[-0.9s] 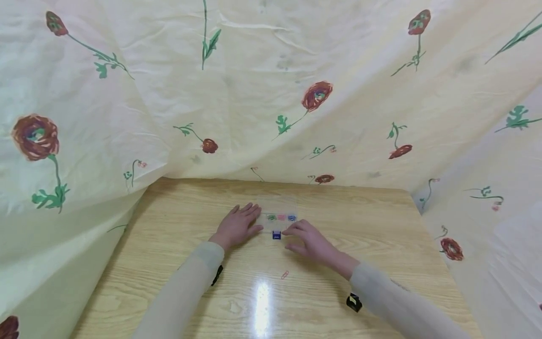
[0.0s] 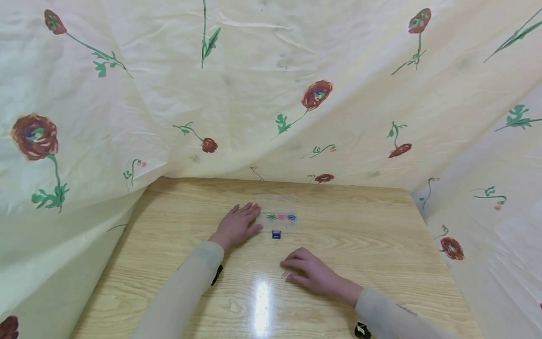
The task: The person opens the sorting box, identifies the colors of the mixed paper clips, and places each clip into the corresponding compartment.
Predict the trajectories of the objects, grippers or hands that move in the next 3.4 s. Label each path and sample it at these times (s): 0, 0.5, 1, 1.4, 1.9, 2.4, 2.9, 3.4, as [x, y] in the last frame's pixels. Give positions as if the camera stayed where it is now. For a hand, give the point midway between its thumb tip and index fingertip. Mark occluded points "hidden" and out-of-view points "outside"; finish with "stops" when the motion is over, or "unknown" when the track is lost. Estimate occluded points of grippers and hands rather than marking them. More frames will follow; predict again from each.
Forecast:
right hand: [293, 272] [293, 276] [294, 276] [293, 273] [293, 267] [296, 238] [294, 212] [294, 213]

